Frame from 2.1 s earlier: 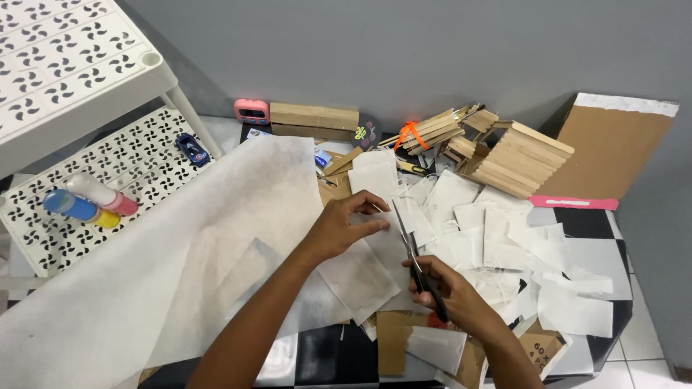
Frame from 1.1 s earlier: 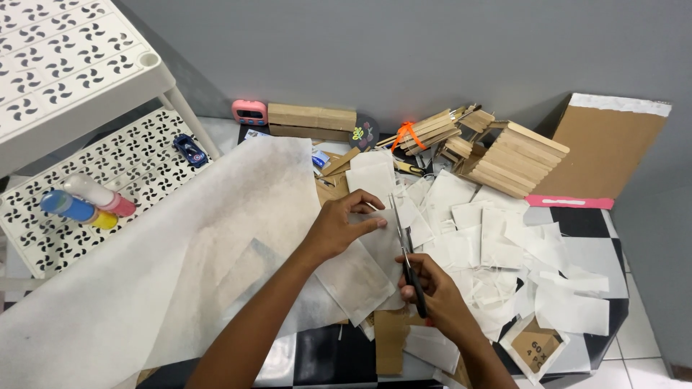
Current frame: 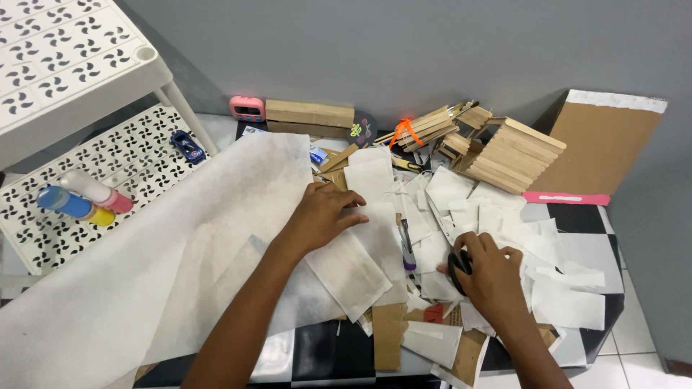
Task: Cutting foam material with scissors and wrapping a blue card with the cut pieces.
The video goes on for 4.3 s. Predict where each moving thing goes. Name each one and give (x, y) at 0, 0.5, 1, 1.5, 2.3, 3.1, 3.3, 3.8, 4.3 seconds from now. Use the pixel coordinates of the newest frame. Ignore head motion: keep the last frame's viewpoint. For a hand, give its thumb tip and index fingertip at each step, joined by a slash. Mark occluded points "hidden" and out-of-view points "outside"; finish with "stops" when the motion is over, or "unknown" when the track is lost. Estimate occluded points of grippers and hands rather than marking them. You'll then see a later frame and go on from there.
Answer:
blue card with white foam backing: (348, 273) (343, 268) (359, 255) (360, 249) (369, 246) (387, 240) (384, 245) (374, 257) (375, 258)
left hand: (367, 219)/(362, 208) (358, 217)/(351, 216) (356, 208)/(353, 213) (359, 223)/(353, 214) (352, 230)/(348, 223) (345, 291)/(364, 267) (348, 287)/(356, 256) (350, 285)/(313, 261) (349, 288)/(354, 261)
right hand: (441, 264)/(458, 252) (341, 310)/(367, 260) (387, 264)/(389, 257) (379, 267)/(390, 265) (384, 251)/(388, 239) (409, 249)/(407, 231) (402, 257)/(406, 244) (391, 269)/(407, 236) (394, 266)/(403, 231)

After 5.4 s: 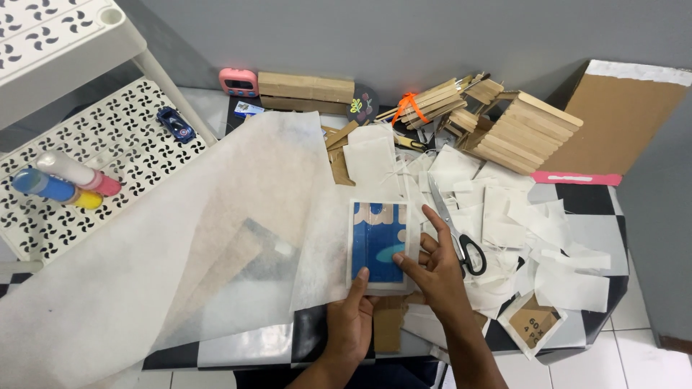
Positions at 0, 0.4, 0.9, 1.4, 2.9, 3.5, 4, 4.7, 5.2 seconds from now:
black-handled scissors: (454, 234) (454, 234) (454, 234) (454, 234) (454, 234) (454, 234) (454, 234) (447, 219) (459, 238)
blue card with white foam backing: (378, 244) (382, 250) (379, 252) (378, 253) (377, 252) (370, 240) (428, 217) (323, 223) (341, 184)
large white foam sheet: (203, 244) (204, 244) (203, 244) (203, 244) (202, 245) (202, 246) (212, 251) (219, 254) (219, 254)
left hand: (365, 271)/(357, 248) (368, 274)/(362, 253) (365, 275)/(361, 255) (364, 275)/(351, 254) (361, 273)/(355, 256) (359, 283)/(360, 267) (394, 319)/(409, 296) (318, 234)/(319, 221) (351, 204)/(337, 176)
right hand: (395, 255)/(422, 206) (402, 246)/(402, 224) (403, 242)/(407, 225) (402, 244)/(408, 226) (399, 243)/(406, 227) (387, 248)/(405, 207) (457, 221)/(460, 220) (446, 239)/(444, 223) (462, 271)/(462, 241)

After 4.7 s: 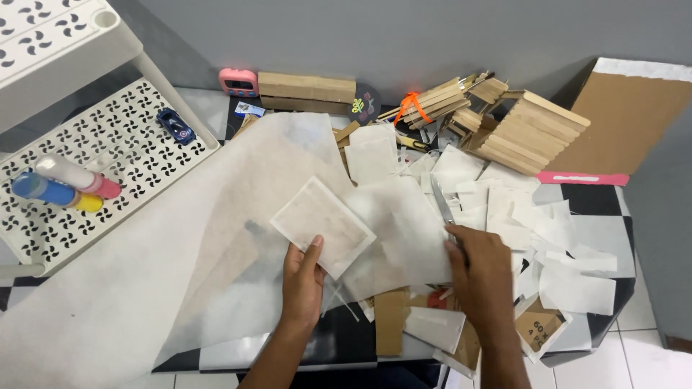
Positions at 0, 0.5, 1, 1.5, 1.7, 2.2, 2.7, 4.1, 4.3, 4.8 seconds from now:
black-handled scissors: (450, 225) (462, 243) (514, 214) (429, 182) (404, 192) (398, 194) (389, 211) (384, 246) (389, 245) (398, 240)
blue card with white foam backing: (323, 228) (341, 190) (379, 118) (366, 75) (362, 85) (371, 112) (345, 144) (342, 194) (348, 199) (356, 203)
left hand: (319, 239)/(320, 226) (352, 211)/(338, 181) (380, 158)/(378, 141) (377, 113)/(365, 94) (378, 113)/(359, 101) (392, 137)/(365, 120) (369, 168)/(347, 152) (361, 212)/(346, 210) (368, 217)/(353, 218) (376, 221)/(366, 202)
right hand: (449, 244)/(447, 228) (465, 276)/(464, 246) (497, 267)/(491, 211) (408, 239)/(406, 175) (379, 238)/(383, 186) (377, 235)/(380, 188) (368, 258)/(368, 210) (365, 282)/(364, 246) (371, 278)/(368, 248) (373, 264)/(377, 246)

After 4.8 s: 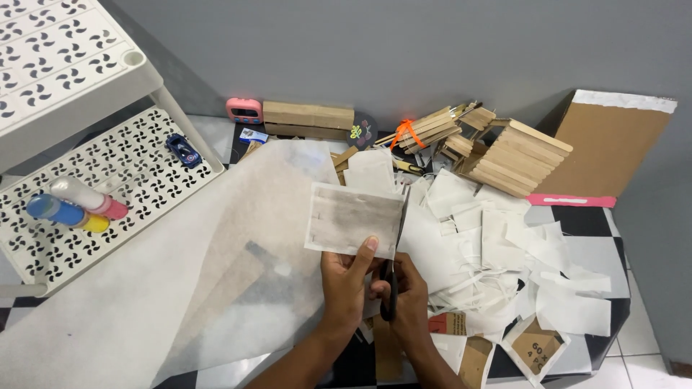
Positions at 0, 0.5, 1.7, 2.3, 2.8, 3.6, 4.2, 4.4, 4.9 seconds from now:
black-handled scissors: (395, 257) (417, 237) (411, 236) (379, 271) (376, 269) (380, 270) (379, 267) (379, 267) (385, 265)
blue card with white foam backing: (354, 221) (366, 218) (374, 230) (326, 199) (331, 204) (328, 203) (330, 205) (333, 206) (342, 213)
left hand: (373, 238)/(364, 221) (368, 240)/(356, 213) (365, 247)/(367, 233) (336, 226)/(324, 202) (340, 229)/(328, 204) (338, 229)/(325, 203) (340, 231)/(328, 204) (342, 232)/(331, 207) (351, 238)/(344, 210)
right hand: (371, 280)/(375, 263) (402, 263)/(399, 254) (380, 255)/(388, 240) (368, 305)/(361, 271) (360, 306)/(358, 270) (367, 310)/(362, 268) (366, 304)/(362, 271) (367, 309)/(363, 270) (370, 299)/(366, 269)

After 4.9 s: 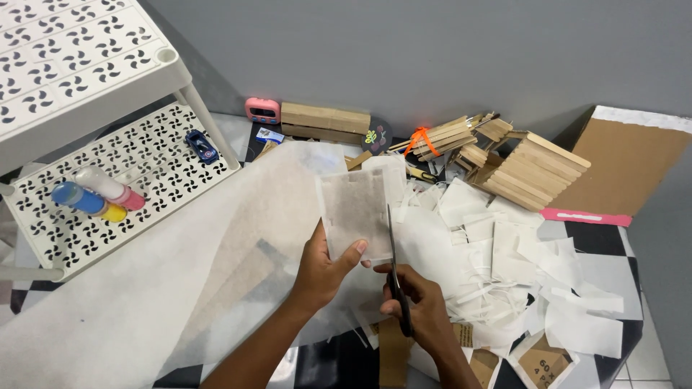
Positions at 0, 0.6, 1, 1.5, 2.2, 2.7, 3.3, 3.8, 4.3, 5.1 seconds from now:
black-handled scissors: (396, 270) (401, 268) (410, 265) (429, 251) (452, 244) (395, 261) (385, 271) (386, 269) (388, 267) (401, 261)
blue card with white foam backing: (356, 216) (367, 224) (380, 235) (398, 256) (394, 238) (329, 223) (322, 222) (325, 224) (332, 227) (355, 238)
left hand: (364, 241)/(357, 213) (373, 253)/(372, 234) (381, 261)/(379, 238) (390, 280)/(378, 277) (370, 256)/(381, 234) (350, 238)/(351, 228) (348, 234)/(348, 223) (352, 236)/(358, 237) (358, 239)/(363, 239) (376, 253)/(374, 252)
right hand: (379, 304)/(375, 273) (384, 297)/(384, 276) (390, 294)/(388, 267) (405, 272)/(427, 283) (417, 256)/(428, 244) (376, 297)/(378, 253) (364, 310)/(371, 263) (364, 308)/(372, 262) (368, 301)/(374, 262) (380, 293)/(387, 271)

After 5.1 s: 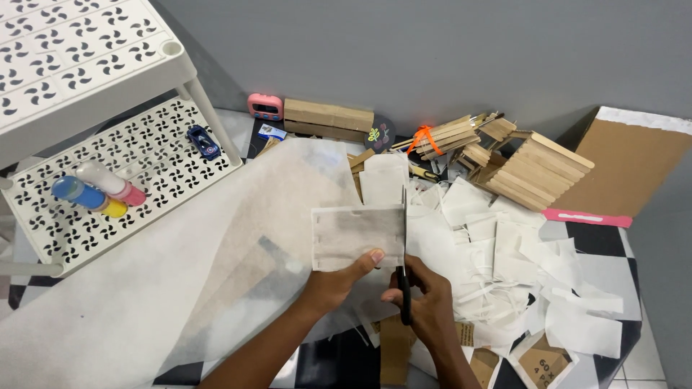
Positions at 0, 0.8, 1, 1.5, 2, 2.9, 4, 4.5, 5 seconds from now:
black-handled scissors: (404, 261) (437, 244) (414, 256) (393, 272) (394, 268) (405, 260) (454, 263) (448, 286) (455, 278)
blue card with white foam backing: (358, 238) (384, 235) (357, 216) (339, 206) (343, 208) (369, 227) (367, 223) (350, 206) (345, 206)
left hand: (379, 253)/(377, 252) (386, 256)/(385, 249) (365, 238)/(366, 230) (351, 228)/(350, 223) (354, 230)/(352, 226) (377, 250)/(379, 255) (368, 244)/(358, 211) (346, 226)/(344, 208) (339, 223)/(342, 208)
right hand: (383, 293)/(389, 271) (400, 264)/(414, 244) (393, 292)/(400, 247) (373, 314)/(381, 256) (371, 308)/(383, 254) (377, 292)/(399, 270) (429, 286)/(458, 267) (438, 297)/(446, 276) (448, 300)/(442, 272)

